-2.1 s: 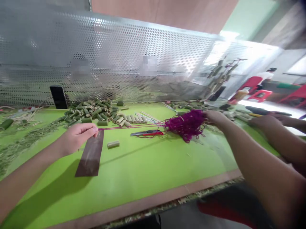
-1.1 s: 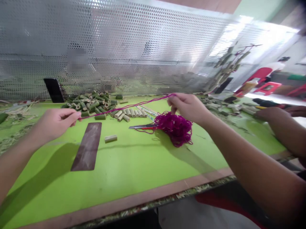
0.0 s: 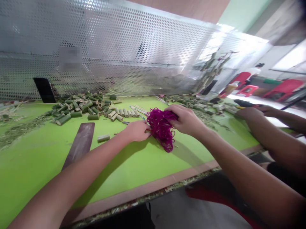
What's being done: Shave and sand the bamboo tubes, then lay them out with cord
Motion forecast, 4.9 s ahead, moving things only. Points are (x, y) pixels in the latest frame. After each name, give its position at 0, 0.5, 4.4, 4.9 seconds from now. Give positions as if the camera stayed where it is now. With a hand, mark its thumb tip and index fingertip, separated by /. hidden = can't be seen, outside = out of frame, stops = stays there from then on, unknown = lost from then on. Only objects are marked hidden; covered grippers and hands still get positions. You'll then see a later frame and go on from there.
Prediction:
tangled magenta cord bundle: (161, 127) (163, 124) (176, 117) (174, 122)
left hand: (153, 135)/(150, 132) (152, 126)/(149, 129) unknown
right hand: (169, 117)/(165, 116) (174, 114)/(170, 112) (184, 108)/(187, 105) (189, 104)/(191, 104)

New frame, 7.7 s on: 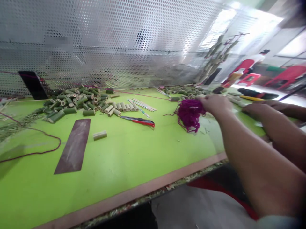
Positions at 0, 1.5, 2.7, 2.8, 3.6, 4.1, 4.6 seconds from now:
tangled magenta cord bundle: (191, 113) (165, 116) (171, 115) (170, 116) (175, 121) (166, 121) (179, 115)
right hand: (196, 99)/(201, 105) (169, 121)/(167, 115) (174, 114)/(176, 112) (172, 117)/(173, 114) (183, 112)/(183, 114) (162, 124)/(161, 125) (185, 99)/(182, 102)

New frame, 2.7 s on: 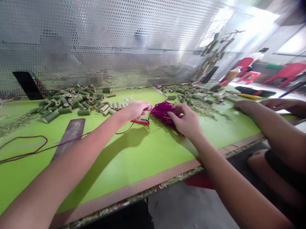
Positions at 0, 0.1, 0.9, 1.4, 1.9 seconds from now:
tangled magenta cord bundle: (164, 113) (164, 114) (169, 119) (160, 119) (173, 112)
left hand: (150, 105)/(147, 114) (152, 114)/(144, 123) (138, 98)/(131, 106) (141, 99)/(132, 108) (143, 111)/(133, 117)
right hand: (168, 112)/(170, 110) (167, 115)/(167, 112) (177, 110)/(178, 112) (157, 122)/(155, 123) (179, 97)/(177, 100)

